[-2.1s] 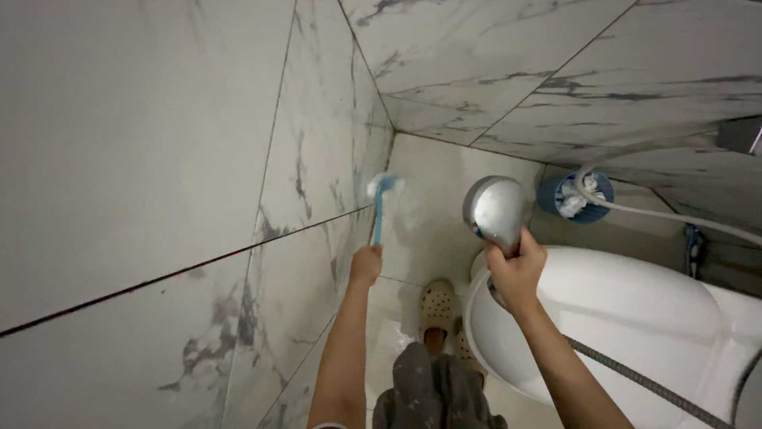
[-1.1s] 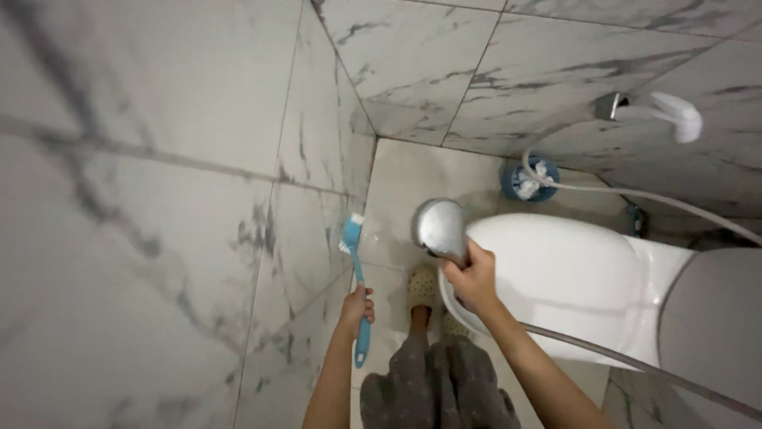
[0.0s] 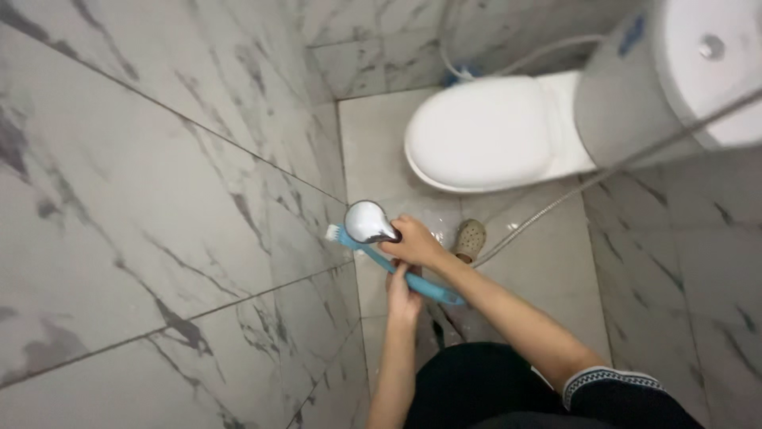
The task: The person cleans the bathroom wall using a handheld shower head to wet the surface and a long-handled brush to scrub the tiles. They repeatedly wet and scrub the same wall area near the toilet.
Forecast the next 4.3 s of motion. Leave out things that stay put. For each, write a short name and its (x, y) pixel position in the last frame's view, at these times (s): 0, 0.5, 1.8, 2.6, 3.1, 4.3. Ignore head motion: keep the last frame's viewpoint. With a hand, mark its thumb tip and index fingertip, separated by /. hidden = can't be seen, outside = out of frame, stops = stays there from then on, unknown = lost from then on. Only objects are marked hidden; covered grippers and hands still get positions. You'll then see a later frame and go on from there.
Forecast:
blue long-handled brush: (391, 266) (458, 284) (668, 371) (525, 247) (429, 198) (455, 146)
chrome handheld shower head: (383, 231) (488, 280) (694, 363) (686, 270) (747, 131) outside
left hand: (408, 260)/(402, 259) (497, 297)/(490, 283) (708, 379)/(687, 383) (559, 257)/(552, 260) (455, 202)/(450, 211) (455, 149)/(473, 158)
right hand: (383, 247)/(393, 239) (478, 289)/(491, 277) outside (684, 289)/(689, 285) (733, 155)/(722, 163) (719, 104)/(746, 88)

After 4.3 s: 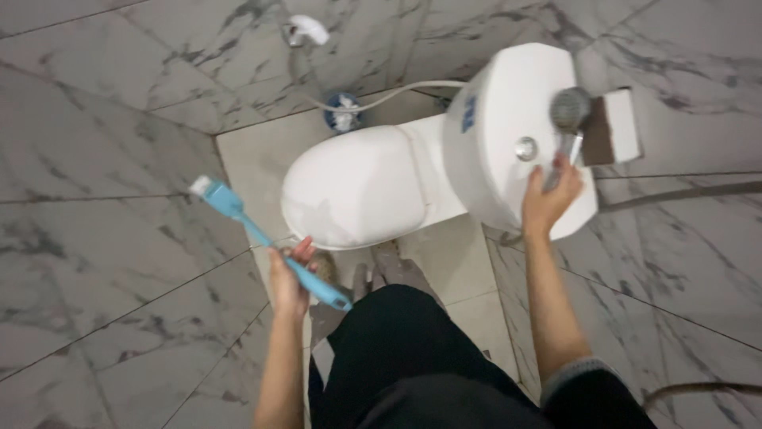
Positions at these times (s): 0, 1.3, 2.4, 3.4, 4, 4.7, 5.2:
blue long-handled brush: (269, 244) (348, 123) (330, 126) (268, 165) (258, 243) (301, 305) (297, 307)
small blue wastebasket with tissues: (343, 113) (329, 124) (274, 148) (269, 269) (281, 322) (314, 377) (309, 380)
left hand: (268, 248)/(292, 253) (329, 152)/(332, 140) (266, 164)/(258, 162) (286, 289)/(281, 293) (307, 330)/(304, 337) (341, 374)/(342, 382) (338, 378)/(339, 384)
right hand: (533, 172)/(554, 158) (355, 133)/(348, 133) (334, 138)/(329, 138) (288, 187)/(281, 184) (280, 257)/(276, 256) (308, 306)/(311, 311) (314, 321)/(320, 320)

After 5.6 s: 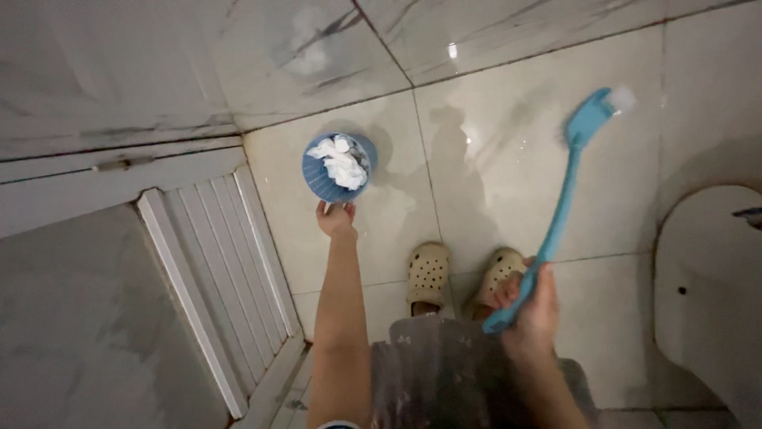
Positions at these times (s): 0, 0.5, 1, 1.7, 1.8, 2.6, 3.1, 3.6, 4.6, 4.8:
blue long-handled brush: (563, 212) (542, 299) (592, 329) outside outside outside outside hidden outside hidden
small blue wastebasket with tissues: (338, 167) (372, 192) hidden hidden hidden hidden hidden hidden hidden hidden
left hand: (339, 198)/(324, 197) (428, 257)/(446, 268) (582, 349)/(568, 363) outside outside outside outside unknown
right hand: (548, 266)/(524, 264) (523, 343)/(511, 310) outside outside outside outside unknown

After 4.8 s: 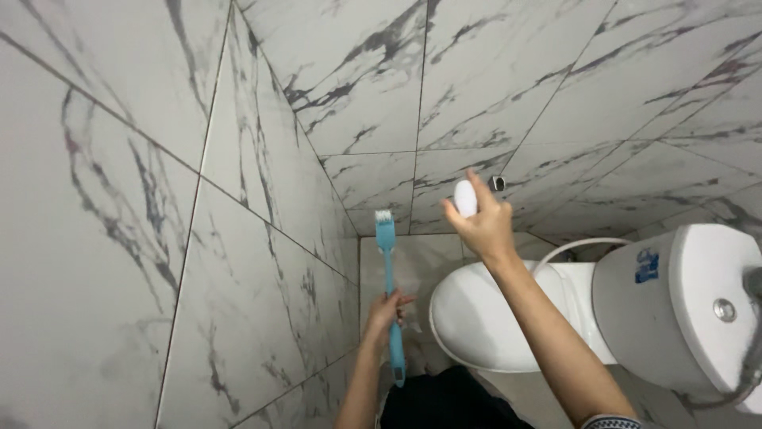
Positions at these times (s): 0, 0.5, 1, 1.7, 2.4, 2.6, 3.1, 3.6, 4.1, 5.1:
blue long-handled brush: (391, 294) (383, 301) (378, 306) (396, 311) (406, 311) (400, 314) (396, 318) (415, 310) (447, 315) outside
chrome handheld shower head: (755, 328) (755, 328) (755, 328) (755, 328) (755, 328) (755, 328) (755, 328) (755, 328) (755, 328) outside
white bidet sprayer: (466, 199) (454, 212) (521, 162) (556, 178) (539, 176) (527, 178) (515, 171) (508, 184) (523, 184) (523, 184)
left hand: (398, 290)/(404, 295) (392, 295)/(397, 300) (386, 301)/(392, 306) (404, 309)/(408, 318) (416, 316)/(414, 327) (410, 324)/(407, 333) (405, 327)/(405, 340) (420, 314)/(429, 326) (451, 313)/(457, 329) outside
right hand: (447, 202)/(472, 170) (429, 228)/(454, 197) (502, 166)/(529, 141) (546, 171)/(565, 170) (531, 176)/(545, 168) (523, 176)/(538, 169) (512, 177)/(525, 168) (504, 192)/(515, 179) (533, 302)/(552, 284) (725, 385)/(741, 393)

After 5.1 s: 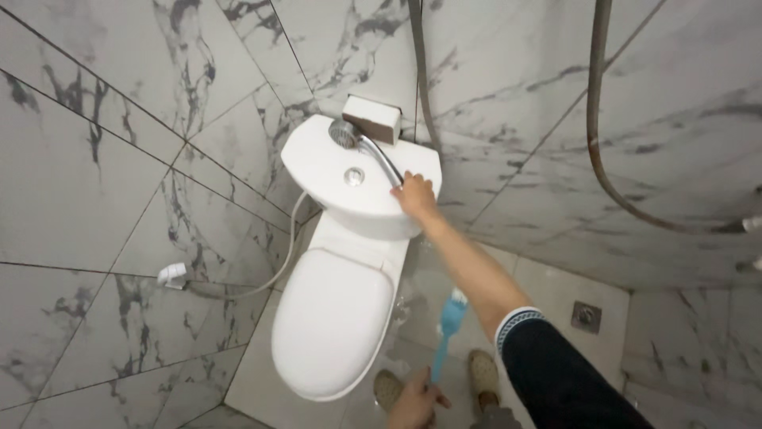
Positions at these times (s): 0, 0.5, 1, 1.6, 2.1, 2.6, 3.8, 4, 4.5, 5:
blue long-handled brush: (441, 355) (439, 369) (513, 292) (540, 292) (561, 288) (558, 286) (493, 366) (460, 420) outside outside
chrome handheld shower head: (369, 149) (402, 176) (498, 240) (524, 262) (559, 255) (550, 253) (504, 268) (475, 298) outside outside
chrome faucet handle with blue cap: hidden hidden outside outside (744, 192) (739, 184) (733, 200) (733, 200) hidden hidden
left hand: (431, 387)/(426, 367) (446, 363)/(456, 356) (526, 270)/(523, 272) (548, 271)/(548, 281) (582, 270)/(579, 278) (576, 267)/(576, 274) (508, 370)/(485, 353) (470, 418)/(468, 413) outside outside
right hand: (393, 192)/(406, 181) (433, 193)/(435, 202) (543, 279)/(544, 258) (746, 201)/(760, 193) (728, 172)/(708, 186) (740, 161)/(714, 175) (518, 276)/(522, 273) (502, 299)/(509, 294) (346, 407)/(345, 391) outside

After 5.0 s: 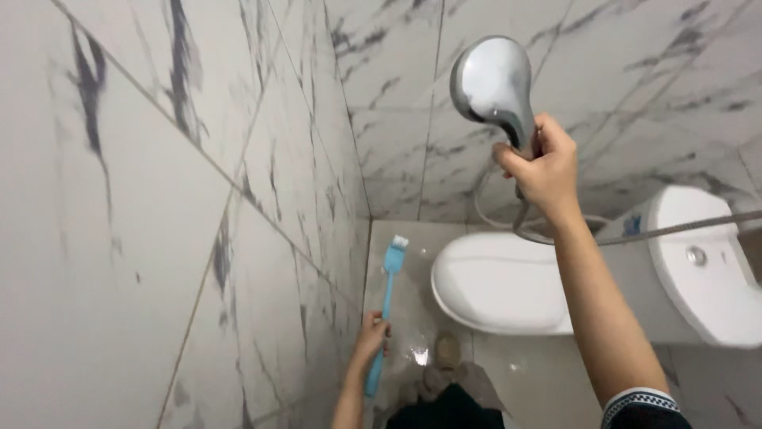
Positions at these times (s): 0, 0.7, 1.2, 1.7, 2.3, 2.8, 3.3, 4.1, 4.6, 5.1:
blue long-handled brush: (386, 313) (375, 267) (365, 260) (363, 258) (360, 267) (356, 272) stops
chrome handheld shower head: (510, 113) (367, 116) (341, 99) (358, 66) (390, 10) (437, 15) (368, 66) (360, 119) (381, 121) (396, 152)
left hand: (386, 323)/(385, 315) (380, 283)/(377, 280) (371, 271)/(364, 270) (371, 260)/(362, 258) (367, 270)/(366, 266) (364, 274)/(360, 268) (360, 279)/(356, 273) (357, 270)/(351, 263) (356, 272)/(352, 265) (360, 277)/(360, 271)
right hand: (500, 147)/(516, 142) (374, 121)/(390, 111) (352, 104)/(368, 99) (367, 89)/(381, 82) (395, 36)/(398, 26) (438, 40)/(444, 36) (373, 85)/(380, 81) (363, 133)/(373, 128) (387, 139)/(400, 134) (406, 167)/(418, 161)

